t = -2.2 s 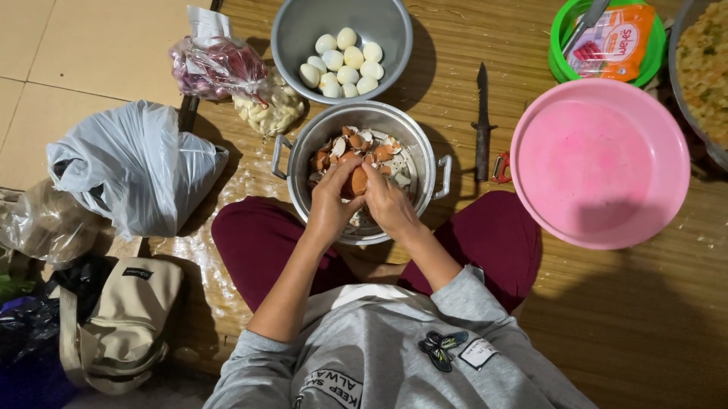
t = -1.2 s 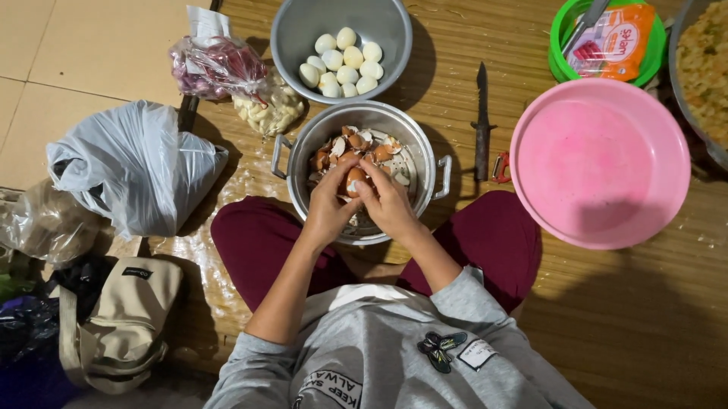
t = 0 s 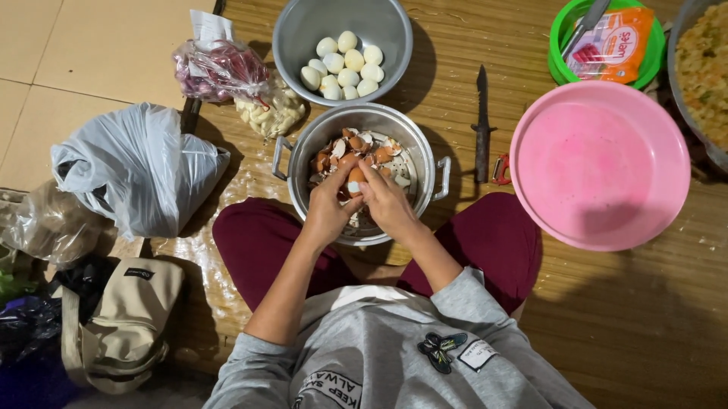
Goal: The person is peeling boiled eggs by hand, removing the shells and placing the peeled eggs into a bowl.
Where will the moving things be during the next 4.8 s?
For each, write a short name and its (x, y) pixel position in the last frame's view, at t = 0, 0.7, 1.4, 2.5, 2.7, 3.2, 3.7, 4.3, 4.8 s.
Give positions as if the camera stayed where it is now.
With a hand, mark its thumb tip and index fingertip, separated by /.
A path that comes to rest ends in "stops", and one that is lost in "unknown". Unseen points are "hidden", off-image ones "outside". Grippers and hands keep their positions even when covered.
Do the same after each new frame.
left hand: (366, 198)/(356, 158) (362, 201)/(349, 170) (362, 201)/(358, 169) (361, 207)/(349, 171) (360, 202)/(369, 168) (360, 189)/(339, 156) (365, 197)/(352, 163) (360, 190)/(346, 158) (364, 197)/(352, 163)
right hand: (358, 185)/(355, 160) (357, 184)/(356, 166) (358, 181)/(355, 164) (376, 175)/(361, 171) (373, 179)/(360, 179) (374, 184)/(367, 172) (362, 183)/(355, 172) (382, 167)/(376, 158) (359, 187)/(353, 165)

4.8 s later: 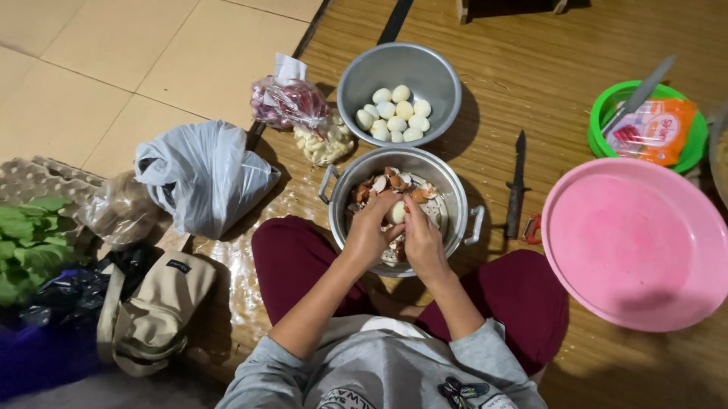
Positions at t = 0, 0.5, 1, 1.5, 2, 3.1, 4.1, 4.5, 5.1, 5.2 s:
boiled egg: (397, 211) (398, 213) (401, 213) (392, 205) (389, 206) (414, 199) (402, 209) (405, 212) (370, 189) (369, 189)
left hand: (408, 227)/(403, 195) (408, 227)/(401, 193) (411, 232)/(404, 191) (391, 205)/(385, 188) (379, 196)/(380, 198) (415, 230)/(401, 186) (409, 226)/(394, 177) (415, 232)/(405, 191) (353, 176)/(375, 191) (352, 177)/(375, 193)
right hand: (405, 217)/(403, 196) (426, 204)/(418, 197) (407, 218)/(404, 199) (419, 206)/(410, 190) (389, 224)/(398, 188) (424, 198)/(418, 193) (403, 211)/(408, 207) (419, 203)/(419, 206) (414, 211)/(411, 207) (411, 217)/(409, 205)

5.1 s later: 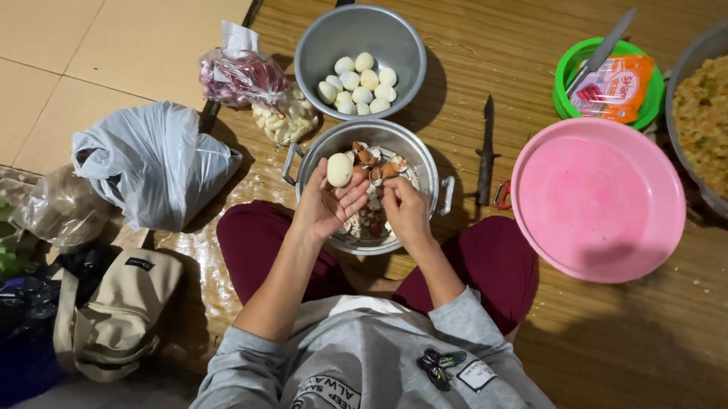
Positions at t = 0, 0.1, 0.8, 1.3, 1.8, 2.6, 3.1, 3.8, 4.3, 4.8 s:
boiled egg: (339, 170) (338, 171) (360, 176) (358, 104) (389, 91) stops
boiled egg: hidden hidden hidden hidden (349, 167) (355, 168) (376, 171) (352, 228) (361, 186) (368, 184)
left hand: (321, 158)/(345, 172) (320, 159)/(345, 175) (347, 165)/(364, 175) (364, 109)/(351, 94) (300, 169)/(291, 146) (316, 181)/(309, 159) (329, 189)/(323, 155) (322, 195)/(325, 168) (381, 199)/(364, 161) (383, 200)/(368, 162)
right hand: (386, 190)/(383, 186) (384, 196)/(381, 184) (367, 184)/(370, 181) (394, 224)/(374, 194) (392, 200)/(388, 196) (344, 183)/(361, 161) (368, 179)/(385, 158) (342, 245)/(350, 216) (377, 175)/(373, 182) (388, 173)/(384, 179)

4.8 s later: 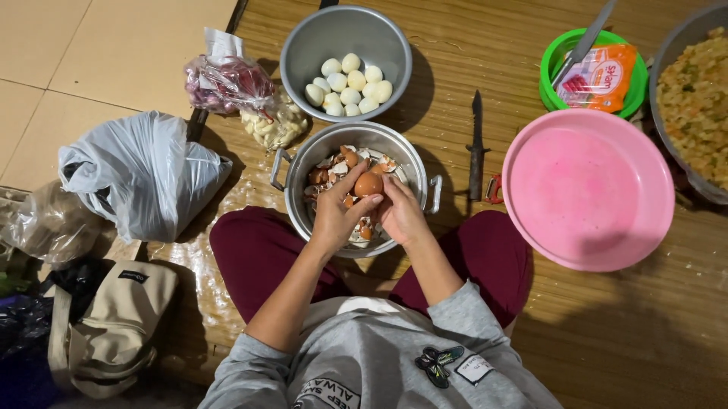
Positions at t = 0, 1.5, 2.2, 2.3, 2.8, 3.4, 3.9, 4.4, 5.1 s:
boiled egg: (367, 185) (360, 195) (361, 195) stops
left hand: (383, 200)/(366, 163) (371, 211)/(361, 178) (368, 211)/(361, 177) (368, 211)/(359, 180) (369, 211)/(362, 179) (367, 209)/(359, 175) (369, 211)/(362, 176) (362, 212)/(355, 183) (363, 219)/(361, 180)
right hand: (387, 172)/(382, 179) (372, 193)/(367, 179) (366, 201)/(361, 176) (364, 201)/(359, 177) (379, 185)/(371, 177) (358, 198)/(357, 177) (368, 197)/(361, 180) (385, 188)/(373, 180) (363, 197)/(360, 182)

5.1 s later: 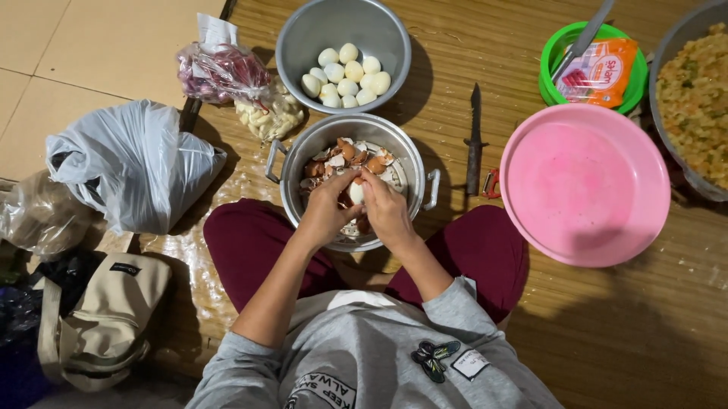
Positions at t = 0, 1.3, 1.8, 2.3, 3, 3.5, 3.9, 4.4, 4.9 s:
boiled egg: (357, 191) (354, 191) (358, 190) (343, 182) (359, 187) (358, 182) (360, 185) (349, 180) (348, 185)
left hand: (361, 209)/(359, 170) (364, 205)/(361, 166) (366, 205)/(365, 168) (361, 194)/(341, 160) (371, 200)/(374, 166) (362, 188)/(364, 168) (356, 190)/(360, 173) (349, 184)/(348, 161) (359, 199)/(351, 168)
right hand: (361, 187)/(359, 172) (363, 186)/(358, 177) (366, 183)/(358, 176) (376, 192)/(368, 166) (365, 185)/(362, 167) (372, 183)/(367, 166) (380, 175)/(374, 162) (372, 180)/(376, 196) (363, 191)/(358, 172)

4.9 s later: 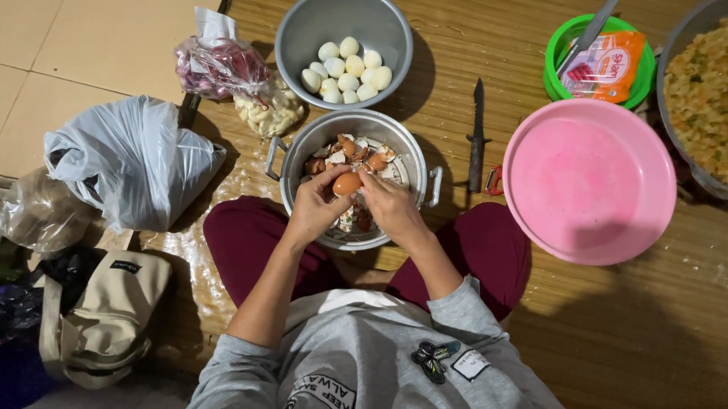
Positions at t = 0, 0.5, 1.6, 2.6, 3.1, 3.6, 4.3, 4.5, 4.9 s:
left hand: (358, 199)/(349, 167) (357, 199)/(347, 170) (353, 194)/(345, 163) (354, 205)/(354, 175) (360, 202)/(356, 169) (359, 202)/(355, 171) (364, 194)/(359, 166) (363, 194)/(357, 167) (349, 181)/(347, 159)
right hand: (362, 191)/(357, 171) (361, 189)/(355, 172) (362, 187)/(361, 170) (366, 184)/(363, 179) (363, 187)/(361, 170) (368, 185)/(362, 177) (368, 182)/(364, 173) (370, 183)/(364, 172) (382, 173)/(376, 170)

